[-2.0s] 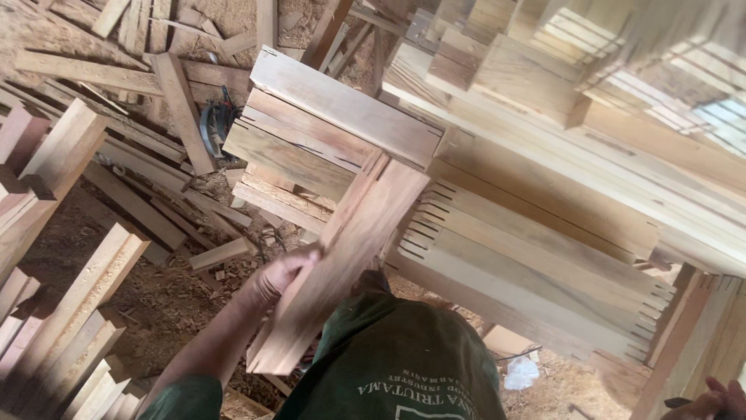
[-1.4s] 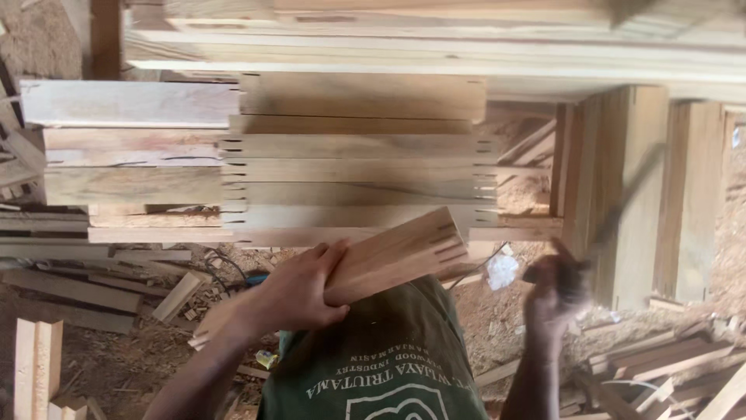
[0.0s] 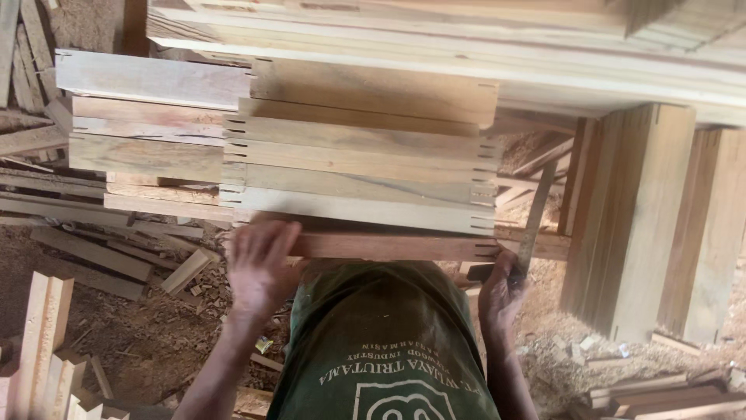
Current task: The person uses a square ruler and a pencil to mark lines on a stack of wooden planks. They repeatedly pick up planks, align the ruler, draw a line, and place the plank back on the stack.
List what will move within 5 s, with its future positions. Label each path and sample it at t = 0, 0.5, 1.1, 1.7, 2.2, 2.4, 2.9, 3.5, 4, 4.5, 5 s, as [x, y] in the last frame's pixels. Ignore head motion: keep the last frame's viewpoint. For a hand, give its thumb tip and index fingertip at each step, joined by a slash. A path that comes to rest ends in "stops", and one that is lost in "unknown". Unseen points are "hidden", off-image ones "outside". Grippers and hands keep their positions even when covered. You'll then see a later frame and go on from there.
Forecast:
reddish-brown slotted plank: [367, 246] [381, 230] [357, 234] [342, 240] [356, 238] [376, 230] [380, 223] [346, 237] [337, 235] [344, 235] [351, 234]
metal square ruler: [533, 228] [513, 213] [521, 224] [515, 228] [520, 219] [526, 213] [514, 203] [513, 228] [506, 225] [510, 197] [522, 199]
left hand: [317, 252]/[295, 224] [269, 238]/[214, 202] [227, 214]/[197, 189] [229, 222]/[211, 202] [228, 213]/[203, 194] [232, 206]/[204, 186] [226, 203]/[204, 180] [219, 216]/[193, 201] [223, 221]/[209, 200] [224, 197]/[219, 179] [220, 202]/[210, 177]
right hand: [508, 253]/[492, 254] [505, 233]/[492, 243] [497, 245]/[491, 227] [478, 251]/[484, 232] [482, 247]/[490, 229] [483, 235]/[495, 222] [473, 229]/[484, 210] [470, 250]/[479, 232] [474, 252]/[475, 235] [489, 224]/[484, 214] [493, 232]/[487, 221]

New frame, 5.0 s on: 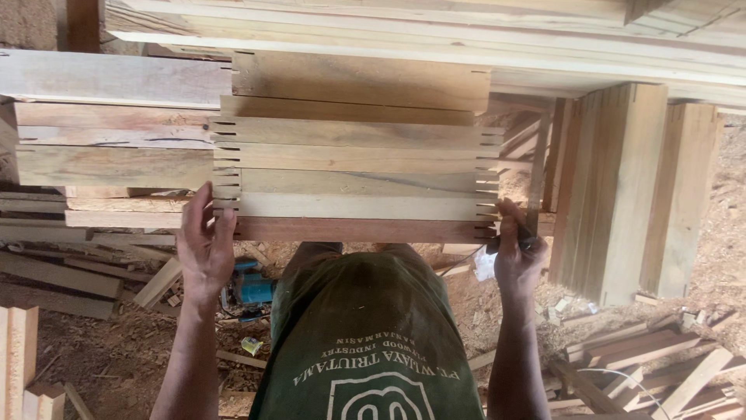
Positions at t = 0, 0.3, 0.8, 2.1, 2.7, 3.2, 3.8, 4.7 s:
reddish-brown slotted plank: [356, 230] [356, 229] [364, 215] [326, 213] stops
metal square ruler: [536, 184] [531, 194] [529, 184] hidden [256, 172] [239, 169] [217, 166] [212, 164]
pencil: hidden hidden hidden hidden hidden [253, 203] [227, 184] [227, 179]
left hand: [228, 213]/[214, 187] [232, 227]/[218, 210] [227, 212]/[210, 195] [277, 244]/[244, 212] [256, 246]/[255, 235] [247, 236]/[260, 229] [249, 228]/[262, 224] [238, 227]/[254, 224]
right hand: [509, 219]/[503, 208] [500, 232]/[495, 218] [500, 215]/[497, 206] [463, 220]/[463, 196] [251, 221]/[251, 213] [250, 244]/[235, 198] [269, 249]/[196, 176] [271, 245]/[194, 171]

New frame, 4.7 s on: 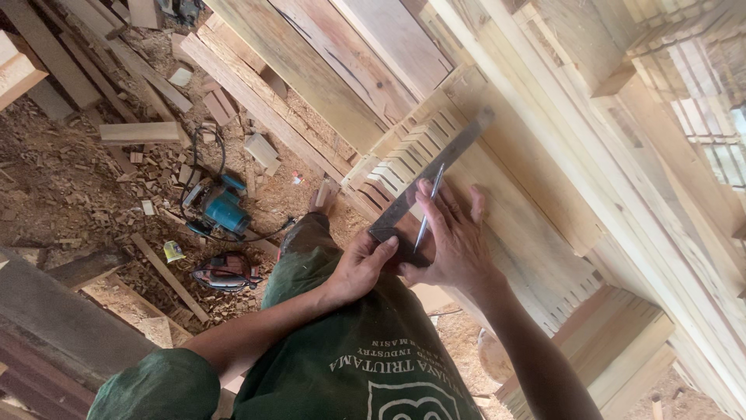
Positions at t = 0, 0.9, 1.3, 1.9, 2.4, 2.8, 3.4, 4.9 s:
metal square ruler: [422, 183] [443, 168] [443, 165] [425, 178] stops
pencil: [429, 207] hidden hidden [428, 140] hidden hidden hidden hidden
left hand: [396, 240]/[406, 246] [428, 243]/[433, 213] [419, 220]/[415, 212] [396, 152]/[397, 158] [427, 142]/[418, 139] [410, 162]/[411, 145] [365, 212]/[369, 192] [431, 144]/[409, 148]
right hand: [404, 271]/[425, 189] [412, 262]/[439, 182] [409, 260]/[446, 181] [404, 265]/[423, 187] [396, 273]/[422, 192] stops

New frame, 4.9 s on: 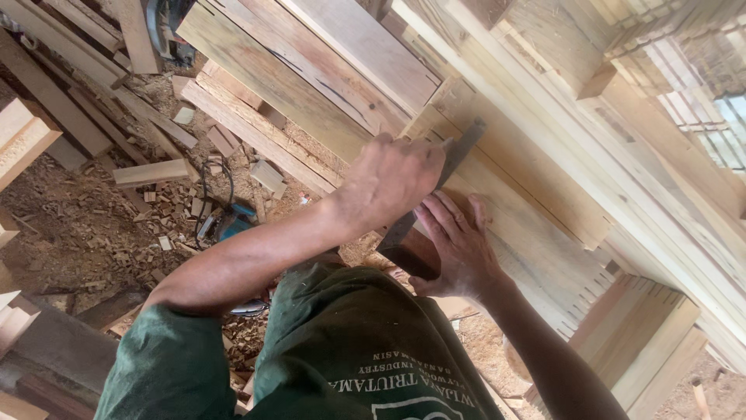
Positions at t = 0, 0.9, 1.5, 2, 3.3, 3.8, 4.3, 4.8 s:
pencil: hidden [431, 177] [374, 218] [376, 218] hidden hidden hidden hidden
left hand: [428, 161]/[407, 167] [398, 183]/[384, 190] [389, 249]/[373, 254] [390, 248]/[372, 257] [415, 182]/[410, 179] [420, 210]/[405, 191] [383, 233]/[384, 222] [359, 253]/[354, 246]
right hand: [406, 290]/[423, 206] [407, 295]/[421, 207] [407, 286]/[423, 206] [410, 224]/[446, 168] [410, 224]/[453, 169] [410, 222]/[449, 171] [407, 225]/[451, 171] [403, 225]/[449, 169]

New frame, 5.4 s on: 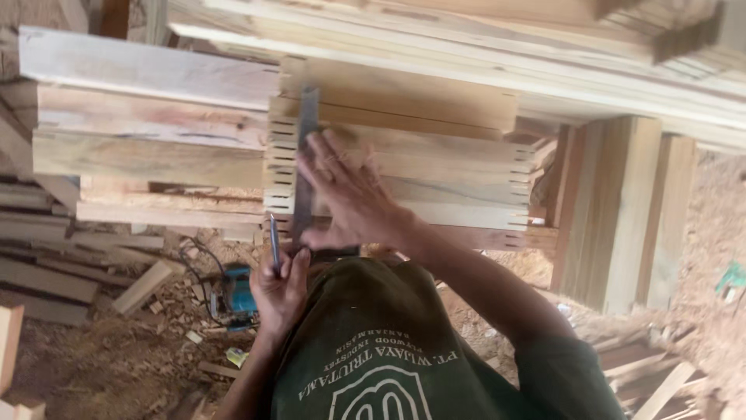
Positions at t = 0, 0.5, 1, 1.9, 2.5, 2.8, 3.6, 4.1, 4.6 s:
metal square ruler: [304, 181] [437, 204] [504, 212] [516, 207] [520, 207] [520, 206] [530, 210] stops
pencil: [274, 243] [528, 248] hidden hidden hidden hidden [537, 289] [642, 282] [598, 184]
left hand: [303, 255]/[292, 274] [419, 265]/[407, 279] [534, 286]/[527, 281] [490, 288]/[529, 240] [495, 286]/[528, 238] [495, 286]/[529, 238] [505, 286]/[527, 237] stops
right hand: [310, 239]/[307, 166] [502, 254]/[500, 255] [494, 288]/[496, 279] [514, 271]/[497, 272] [514, 271]/[501, 274] [515, 271]/[502, 271] [538, 298]/[524, 288] [634, 270]/[625, 256] [600, 179]/[590, 171]

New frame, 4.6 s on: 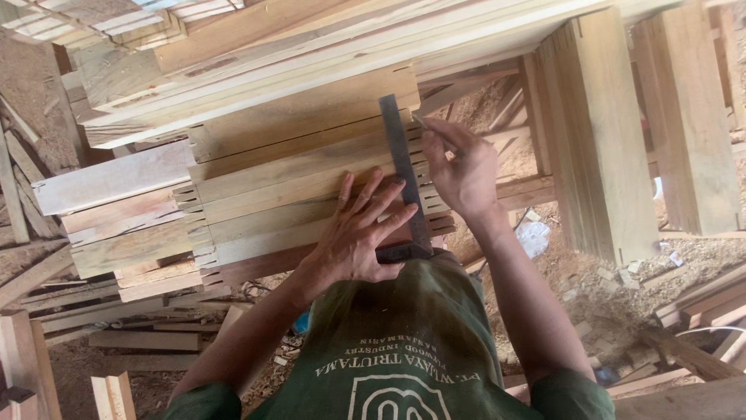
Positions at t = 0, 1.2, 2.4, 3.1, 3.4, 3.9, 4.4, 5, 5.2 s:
metal square ruler: [406, 181] [404, 181] [413, 174] [108, 190] [138, 182] [125, 174] stops
pencil: [437, 135] [456, 228] hidden hidden hidden hidden [407, 129] [398, 122] [411, 112]
pair of pale slotted planks: [305, 175] [305, 175] [305, 175] [305, 175] [305, 175] [305, 175] [305, 175] [292, 166] [292, 161]
left hand: [403, 271]/[412, 208] [400, 271]/[413, 210] [399, 266]/[397, 208] [104, 217]/[118, 224] [129, 202]/[130, 215] [140, 205]/[126, 204] [112, 203]/[107, 177] [153, 192]/[140, 173] [159, 190]/[139, 171]
right hand: [431, 130]/[424, 124] [449, 220]/[440, 213] [421, 243]/[404, 237] outside unknown

